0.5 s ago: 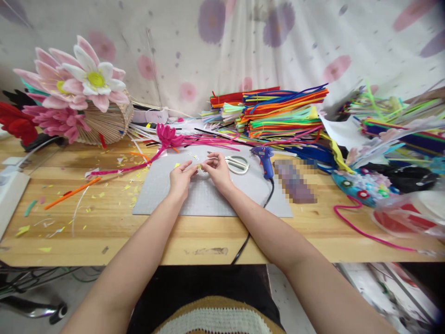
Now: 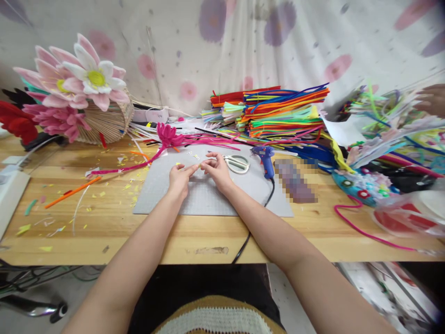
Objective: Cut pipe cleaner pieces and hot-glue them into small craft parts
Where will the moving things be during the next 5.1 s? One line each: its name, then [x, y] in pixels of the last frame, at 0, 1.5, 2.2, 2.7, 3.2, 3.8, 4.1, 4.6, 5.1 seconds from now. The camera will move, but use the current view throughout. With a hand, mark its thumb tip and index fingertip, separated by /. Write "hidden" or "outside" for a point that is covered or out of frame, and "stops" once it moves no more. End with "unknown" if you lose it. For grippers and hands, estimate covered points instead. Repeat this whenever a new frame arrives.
blue hot glue gun: [265, 158] [265, 158] [265, 158] [265, 158] [265, 158] [265, 158] [265, 158] [265, 154] [224, 167]
right hand: [201, 163]/[208, 157] [198, 170]/[204, 160] [198, 170]/[204, 160] [198, 169]/[205, 160] [198, 170]/[205, 161] [205, 168]/[208, 163] [247, 180]/[250, 178] [255, 159]/[261, 161] [219, 174]/[223, 177]

